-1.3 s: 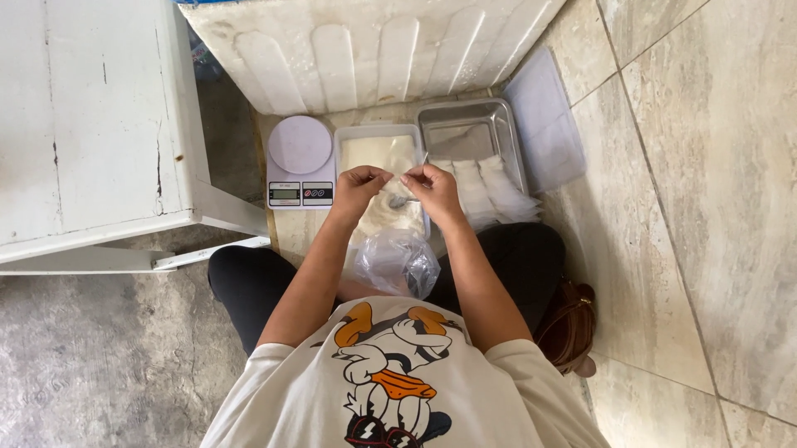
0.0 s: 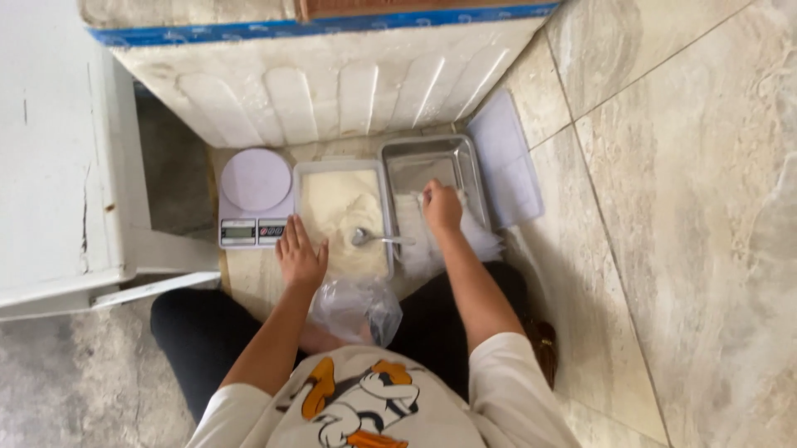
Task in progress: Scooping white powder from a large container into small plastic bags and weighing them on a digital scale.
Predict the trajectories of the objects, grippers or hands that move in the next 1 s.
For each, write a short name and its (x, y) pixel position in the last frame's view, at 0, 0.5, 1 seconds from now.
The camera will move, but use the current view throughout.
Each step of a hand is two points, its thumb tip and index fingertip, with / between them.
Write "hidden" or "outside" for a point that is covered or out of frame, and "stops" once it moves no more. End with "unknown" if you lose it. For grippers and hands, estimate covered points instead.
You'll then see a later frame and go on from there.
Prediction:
small plastic bag of white powder: (421, 205) (409, 213) (405, 210)
right hand: (428, 197)/(429, 192) (416, 225)/(411, 210) (408, 204)/(404, 187)

